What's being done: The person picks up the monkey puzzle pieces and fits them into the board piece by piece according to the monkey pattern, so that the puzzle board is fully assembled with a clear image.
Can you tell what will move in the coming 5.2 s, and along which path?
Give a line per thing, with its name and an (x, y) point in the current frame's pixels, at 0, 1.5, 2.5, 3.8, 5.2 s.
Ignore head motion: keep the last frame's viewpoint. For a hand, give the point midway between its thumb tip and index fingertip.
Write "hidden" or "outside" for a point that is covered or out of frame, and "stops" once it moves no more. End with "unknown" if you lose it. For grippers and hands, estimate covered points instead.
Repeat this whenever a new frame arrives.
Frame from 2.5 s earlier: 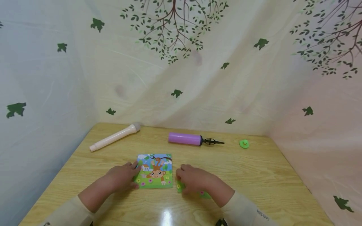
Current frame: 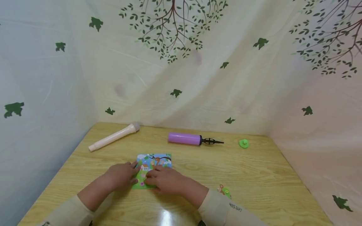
green puzzle piece with monkey chin and pink flower: (204, 193) (204, 193) (191, 188) (152, 179) (152, 182)
right hand: (148, 185) (192, 177) (194, 192) (154, 180) (156, 180)

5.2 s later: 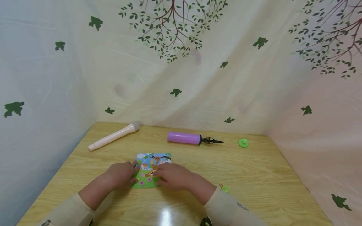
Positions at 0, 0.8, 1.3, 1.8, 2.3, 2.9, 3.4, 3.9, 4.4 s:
green puzzle piece with monkey ear and arm: (225, 189) (225, 189) (213, 183) (202, 178) (181, 178) (166, 179) stops
right hand: (156, 179) (210, 176) (217, 184) (201, 177) (181, 171) (165, 174) (163, 180) (163, 181) (166, 179)

